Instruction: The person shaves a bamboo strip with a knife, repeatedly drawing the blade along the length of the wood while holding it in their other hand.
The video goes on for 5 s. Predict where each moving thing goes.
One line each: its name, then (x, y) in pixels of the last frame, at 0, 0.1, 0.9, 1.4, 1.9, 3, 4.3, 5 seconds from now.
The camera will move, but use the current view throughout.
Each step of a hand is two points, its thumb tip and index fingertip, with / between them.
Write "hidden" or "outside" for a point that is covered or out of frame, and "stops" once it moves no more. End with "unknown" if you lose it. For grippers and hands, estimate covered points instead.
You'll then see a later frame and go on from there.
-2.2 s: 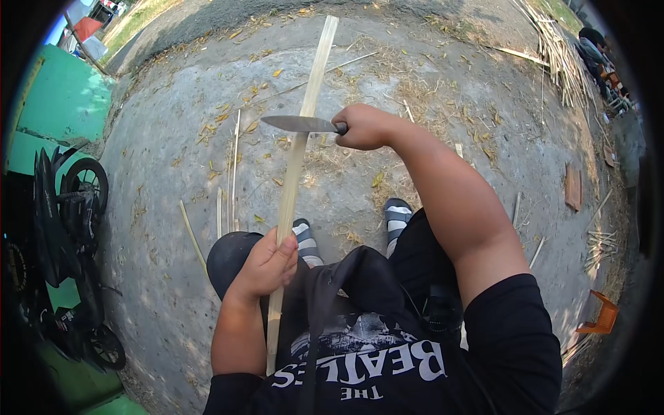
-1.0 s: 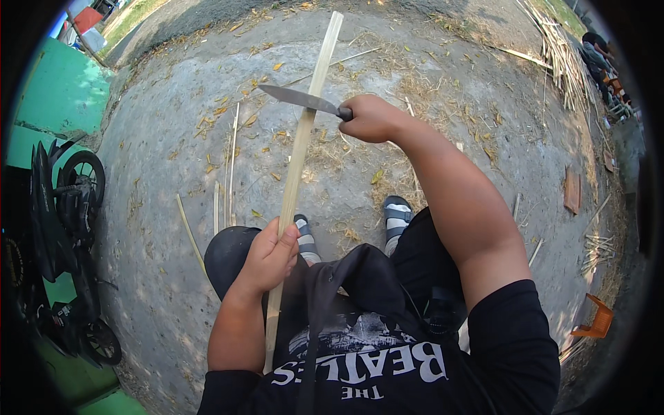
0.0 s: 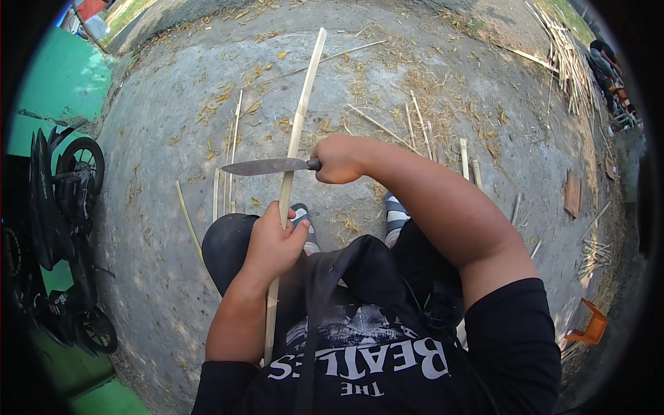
long flat bamboo strip: (286, 189) (290, 191) (291, 192) (303, 194) (319, 200) (303, 193) (289, 193) (289, 190)
large knife with dark handle: (276, 166) (295, 134) (290, 147) (327, 103) (331, 112) (305, 117) (287, 146) (291, 127)
left hand: (307, 223)/(291, 218) (310, 225)/(293, 220) (311, 232)/(294, 225) (316, 239)/(300, 227) (317, 248)/(307, 234) (310, 241)/(299, 231) (311, 233)/(297, 223) (308, 231)/(295, 221)
right hand: (328, 171)/(332, 168) (338, 155)/(341, 154) (337, 155)/(343, 152) (368, 134)/(372, 134) (365, 134)/(370, 137) (350, 136)/(354, 135) (338, 160)/(343, 158) (338, 152)/(342, 153)

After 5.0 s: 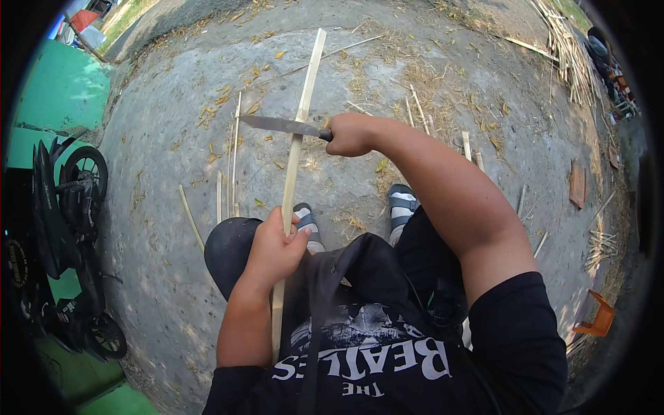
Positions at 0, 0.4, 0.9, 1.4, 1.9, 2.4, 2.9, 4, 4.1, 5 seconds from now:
long flat bamboo strip: (289, 191) (290, 185) (292, 187) (291, 186) (290, 183) (291, 185) (304, 190) (298, 183) (291, 183) (266, 179)
large knife with dark handle: (289, 127) (299, 109) (283, 138) (282, 140) (287, 134) (284, 135) (317, 111) (308, 97) (312, 90) (269, 138)
left hand: (310, 231)/(297, 222) (311, 231)/(298, 224) (310, 233)/(299, 225) (309, 234)/(299, 225) (305, 232)/(295, 224) (307, 234)/(296, 225) (314, 238)/(304, 227) (308, 221)/(301, 219) (294, 214)/(296, 219) (268, 213)/(277, 223)
right hand: (338, 151)/(343, 151) (342, 141)/(349, 142) (334, 150)/(342, 149) (336, 152)/(343, 151) (336, 144)/(341, 143) (338, 145)/(339, 143) (354, 124)/(360, 126) (350, 124)/(355, 116) (350, 125)/(355, 114) (313, 148)/(323, 137)

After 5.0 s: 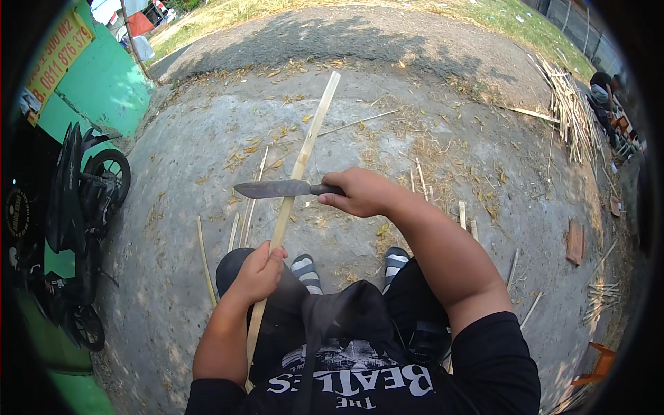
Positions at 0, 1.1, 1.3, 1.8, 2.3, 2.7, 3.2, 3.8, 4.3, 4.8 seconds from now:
long flat bamboo strip: (282, 220) (280, 231) (272, 229) (275, 230) (290, 232) (292, 231) (293, 231) (288, 230) (272, 221) (276, 225)
large knife with dark handle: (289, 188) (308, 152) (270, 211) (275, 194) (339, 109) (346, 107) (353, 106) (328, 107) (311, 147) (285, 176)
left hand: (279, 246)/(284, 257) (272, 267)/(274, 278) (265, 265)/(269, 277) (268, 270)/(270, 281) (278, 272)/(275, 280) (279, 272)/(275, 280) (279, 272)/(275, 281) (275, 270)/(273, 281) (266, 267)/(269, 278) (269, 270)/(271, 282)
right hand: (322, 201)/(332, 193) (328, 171)/(345, 175) (303, 215)/(323, 205) (304, 200)/(321, 197) (335, 146)/(345, 151) (338, 142)/(344, 149) (343, 138)/(351, 139) (329, 152)/(337, 153) (334, 163)/(351, 169) (316, 181)/(336, 183)

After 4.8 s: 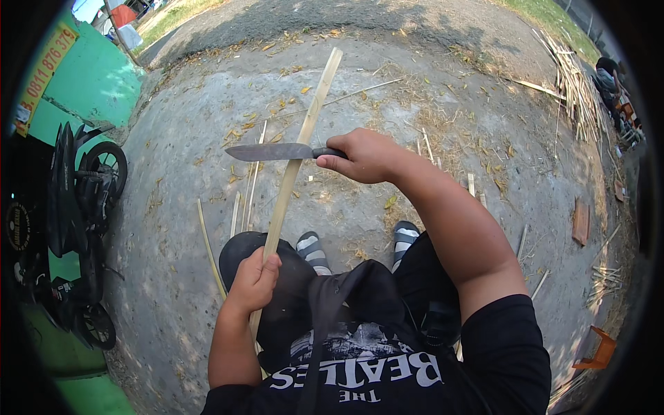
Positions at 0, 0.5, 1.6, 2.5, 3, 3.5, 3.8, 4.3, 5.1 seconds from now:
large knife with dark handle: (287, 151) (328, 103) (323, 116) (338, 108) (327, 103) (301, 127) (342, 93) (299, 136) (330, 101)
right hand: (322, 156)/(343, 157) (347, 120)/(362, 130) (349, 129)/(365, 138) (356, 129)/(367, 139) (345, 125)/(358, 137) (329, 135)/(344, 146) (357, 118)/(369, 130) (338, 159)/(344, 151) (356, 124)/(366, 126)

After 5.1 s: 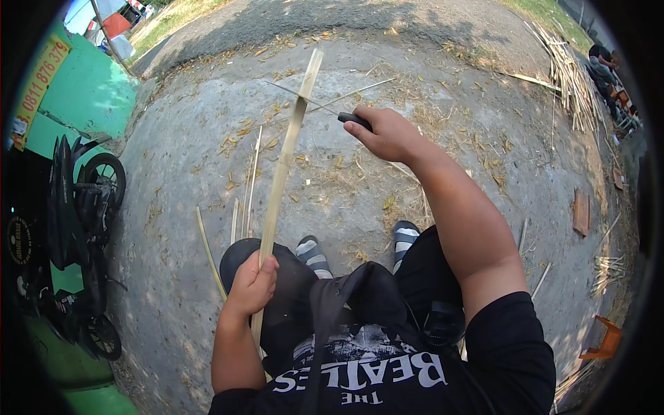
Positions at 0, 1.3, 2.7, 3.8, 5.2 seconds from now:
long flat bamboo strip: (273, 210) (287, 215) (294, 209) (283, 204) (287, 206)
large knife with dark handle: (320, 106) (340, 85) (389, 57) (293, 150) (303, 135)
left hand: (271, 257)/(275, 268) (281, 268)/(276, 275) (282, 266)/(280, 276) (284, 226)/(288, 241) (287, 230)/(290, 244)
right hand: (347, 127)/(357, 128) (359, 106)/(370, 115) (391, 82)/(388, 96) (318, 168)/(333, 165) (324, 154)/(344, 154)

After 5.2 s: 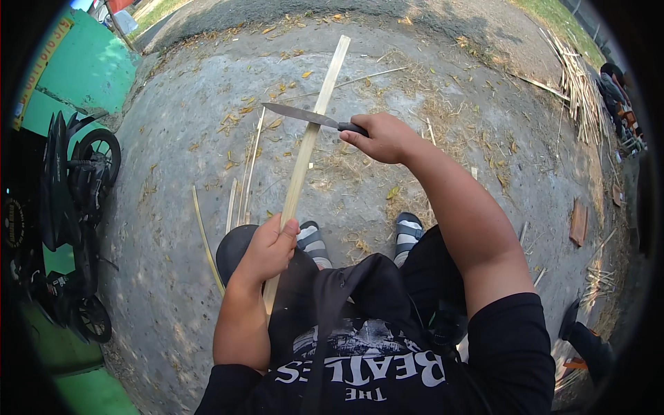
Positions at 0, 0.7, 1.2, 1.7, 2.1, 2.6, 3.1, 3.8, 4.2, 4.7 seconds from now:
long flat bamboo strip: (294, 193) (293, 192) (293, 192) (295, 191) (289, 190) (281, 186) (280, 188) (283, 189) (279, 195) (289, 195)
large knife with dark handle: (315, 118) (286, 149) (318, 109) (325, 104) (276, 166) (294, 134) (279, 154) (309, 122) (286, 159) (290, 168)
right hand: (337, 140)/(356, 142) (323, 160)/(343, 158) (336, 138)/(355, 141) (339, 131)/(356, 136) (314, 178)/(330, 164) (321, 160)/(340, 151) (314, 168)/(332, 161) (332, 143)/(352, 144) (321, 174)/(340, 165) (323, 177)/(341, 167)

